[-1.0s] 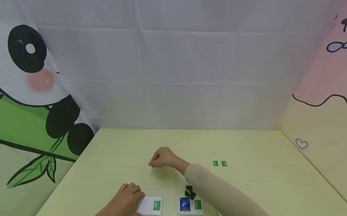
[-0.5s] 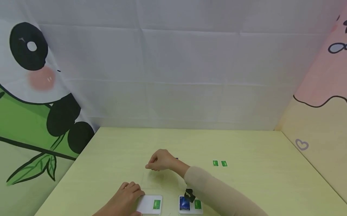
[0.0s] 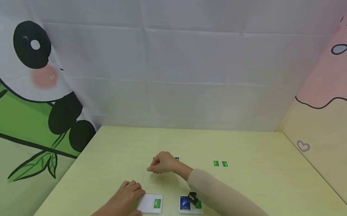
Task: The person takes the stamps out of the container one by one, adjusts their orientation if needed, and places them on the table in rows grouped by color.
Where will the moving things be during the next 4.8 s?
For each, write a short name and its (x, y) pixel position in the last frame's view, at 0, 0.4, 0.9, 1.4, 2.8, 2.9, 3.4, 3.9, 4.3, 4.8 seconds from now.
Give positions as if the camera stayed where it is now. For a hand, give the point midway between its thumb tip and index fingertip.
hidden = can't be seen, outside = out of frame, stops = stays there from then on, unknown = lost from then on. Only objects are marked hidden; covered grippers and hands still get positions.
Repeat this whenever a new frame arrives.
right hand: (145, 170) (149, 170) (152, 172) (153, 176) (155, 189) (155, 189) (157, 192) (157, 193) (156, 196) (154, 197)

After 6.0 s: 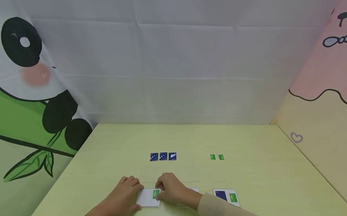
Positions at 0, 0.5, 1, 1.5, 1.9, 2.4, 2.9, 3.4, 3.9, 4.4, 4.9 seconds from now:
green stamp: (156, 194) (157, 192) (154, 194) (154, 195) (158, 193) (163, 188) (165, 189) (167, 190) (170, 187) (174, 184) (179, 181)
right hand: (151, 194) (152, 191) (150, 191) (150, 191) (154, 188) (159, 184) (162, 184) (164, 185) (166, 182) (170, 179) (176, 176)

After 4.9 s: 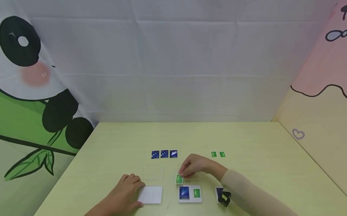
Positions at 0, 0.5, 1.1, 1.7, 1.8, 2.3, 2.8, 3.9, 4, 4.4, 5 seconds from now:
green stamp: (179, 179) (188, 175) (195, 171) (200, 168) (200, 168) (201, 166) (202, 163) (204, 158) stops
right hand: (176, 175) (184, 170) (191, 167) (196, 164) (196, 164) (197, 162) (198, 160) (199, 154) stops

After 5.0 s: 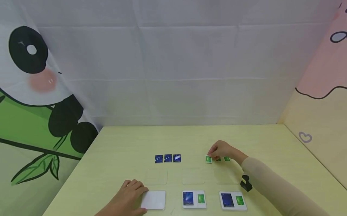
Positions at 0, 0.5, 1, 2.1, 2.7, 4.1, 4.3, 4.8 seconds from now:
left hand: (144, 201) (144, 201) (144, 201) (142, 202) (143, 202) (151, 195) (152, 196) (155, 195)
right hand: (204, 156) (205, 155) (205, 154) (206, 160) (204, 168) (201, 185) (200, 188) (198, 193)

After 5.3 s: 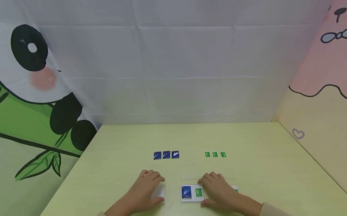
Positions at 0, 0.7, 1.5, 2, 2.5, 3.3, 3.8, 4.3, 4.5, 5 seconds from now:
left hand: (160, 189) (172, 189) (177, 188) (180, 189) (182, 190) stops

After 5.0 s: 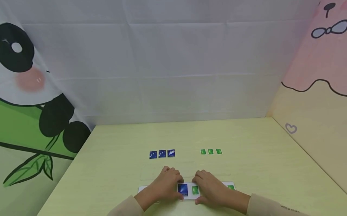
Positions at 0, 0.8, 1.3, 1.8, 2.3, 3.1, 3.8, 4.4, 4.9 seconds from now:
blue stamp: (183, 190) (183, 188) (183, 188) (182, 188) (181, 188) (180, 187) (178, 188) (174, 189) (171, 188)
left hand: (179, 190) (179, 189) (179, 188) (178, 188) (176, 187) (174, 184) (171, 186) (167, 185) (165, 184)

